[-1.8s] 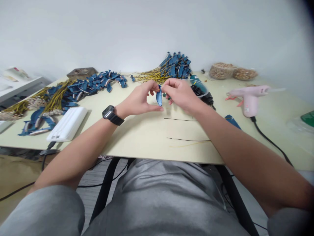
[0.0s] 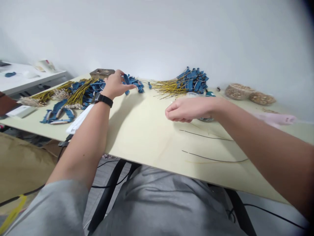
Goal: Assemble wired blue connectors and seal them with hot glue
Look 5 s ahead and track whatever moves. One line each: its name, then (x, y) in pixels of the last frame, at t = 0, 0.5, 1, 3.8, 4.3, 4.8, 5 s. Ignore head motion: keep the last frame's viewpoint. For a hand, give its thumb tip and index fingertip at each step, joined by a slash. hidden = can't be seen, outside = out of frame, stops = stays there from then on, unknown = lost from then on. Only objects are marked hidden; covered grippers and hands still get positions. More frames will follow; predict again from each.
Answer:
blue plastic connector housing: (126, 79) (133, 92) (132, 97) stops
left hand: (136, 88)/(125, 77) (137, 99)/(131, 91) (135, 97)/(134, 95) unknown
right hand: (168, 118)/(178, 115) (173, 70)/(178, 62) (208, 106)/(205, 96) unknown

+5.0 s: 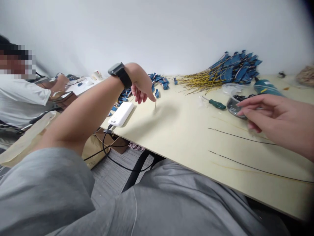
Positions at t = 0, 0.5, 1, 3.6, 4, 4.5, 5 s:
yellow and black wire lead with white plug: hidden hidden hidden hidden hidden (99, 38) outside
left hand: (153, 98)/(141, 101) (134, 101)/(130, 99) (142, 77)/(136, 84) (117, 98)/(115, 95) (108, 95)/(108, 92) (103, 35)/(97, 42) (189, 17)/(187, 22)

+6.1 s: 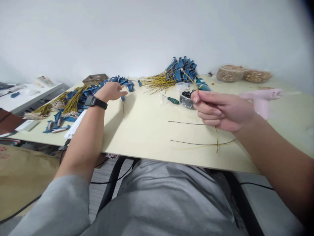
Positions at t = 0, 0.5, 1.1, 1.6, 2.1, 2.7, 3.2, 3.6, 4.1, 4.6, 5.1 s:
blue plastic connector housing: (123, 98) (122, 95) (138, 76) (125, 66) (140, 83) (164, 110) (163, 119) stops
yellow and black wire lead: (123, 109) (123, 109) (130, 103) (128, 101) (124, 105) stops
yellow and black wire lead with white plug: (200, 94) (202, 94) (202, 94) (201, 97) (201, 97) (204, 101) (212, 100) (191, 97) (164, 103) (166, 107) (164, 110)
left hand: (127, 93)/(121, 93) (128, 103)/(124, 87) (152, 78)/(137, 67) (137, 65)/(117, 57) unknown
right hand: (192, 94)/(198, 101) (193, 94)/(197, 101) (194, 93)/(196, 101) (193, 94)/(195, 102) (193, 95)/(195, 103) (192, 92)/(195, 101) (196, 87)/(196, 96) (181, 93)/(180, 99) (180, 99)/(181, 103) (175, 104)/(176, 108) (172, 108)/(175, 113)

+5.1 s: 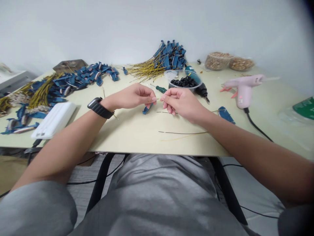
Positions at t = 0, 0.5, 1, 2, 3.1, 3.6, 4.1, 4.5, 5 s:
yellow and black wire lead with white plug: (151, 100) (145, 96) (145, 98) (146, 101) stops
left hand: (158, 103)/(152, 107) (147, 100)/(144, 103) (146, 103)/(145, 103) (150, 103)/(148, 107) (150, 103)/(147, 108) stops
right hand: (159, 97)/(163, 103) (165, 96)/(165, 98) (145, 115)/(147, 89) (157, 100)/(156, 101) (154, 102)/(154, 105) stops

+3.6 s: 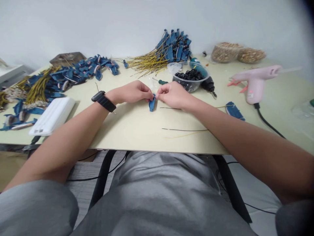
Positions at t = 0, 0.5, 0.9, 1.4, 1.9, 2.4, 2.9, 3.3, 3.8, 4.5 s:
blue plastic connector housing: (152, 104) (153, 103) (152, 103) (153, 104) (153, 103) (153, 103) (152, 103) (152, 102) (155, 92) (161, 82)
yellow and black wire lead with white plug: (149, 96) (149, 95) (150, 95) (150, 96) (150, 95) (150, 96) (150, 95) (145, 94) (150, 85) (149, 79)
left hand: (153, 98)/(149, 103) (154, 98)/(149, 103) (155, 99)/(147, 103) (154, 98)/(148, 103) (154, 98)/(148, 103) (154, 99)/(147, 103) (156, 99)/(150, 103) (152, 109)/(153, 93) (156, 108)/(158, 86) (166, 105)/(166, 75)
right hand: (157, 97)/(157, 100) (158, 97)/(157, 101) (157, 97)/(157, 101) (157, 97)/(158, 101) (157, 99)/(157, 101) (158, 98)/(158, 101) (157, 97)/(158, 101) (155, 97)/(157, 101) (161, 87)/(161, 90) (163, 76)/(167, 80)

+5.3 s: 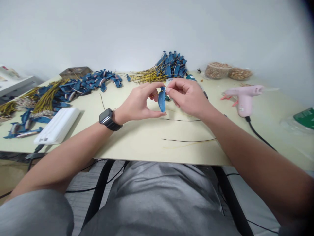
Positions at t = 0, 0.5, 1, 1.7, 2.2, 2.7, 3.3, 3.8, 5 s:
blue plastic connector housing: (162, 100) (164, 100) (164, 99) (169, 91) (166, 93) (167, 90) (172, 89) (172, 88) (169, 95)
yellow and black wire lead with white plug: (155, 94) (155, 95) (156, 95) (154, 100) (155, 105) (156, 108) (159, 109) (161, 107) hidden
left hand: (170, 119)/(168, 89) (171, 120)/(169, 89) (173, 117)/(167, 87) (170, 104)/(165, 84) (167, 86)/(160, 100) (167, 87)/(162, 102) (172, 85)/(163, 102) (173, 89)/(163, 105) (162, 96)/(160, 97)
right hand: (163, 89)/(169, 95) (165, 90)/(170, 95) (161, 86)/(168, 91) (166, 90)/(164, 82) (166, 94)/(160, 87) (166, 90)/(160, 88) (173, 87)/(165, 86) (175, 86)/(163, 87) (173, 91)/(170, 87)

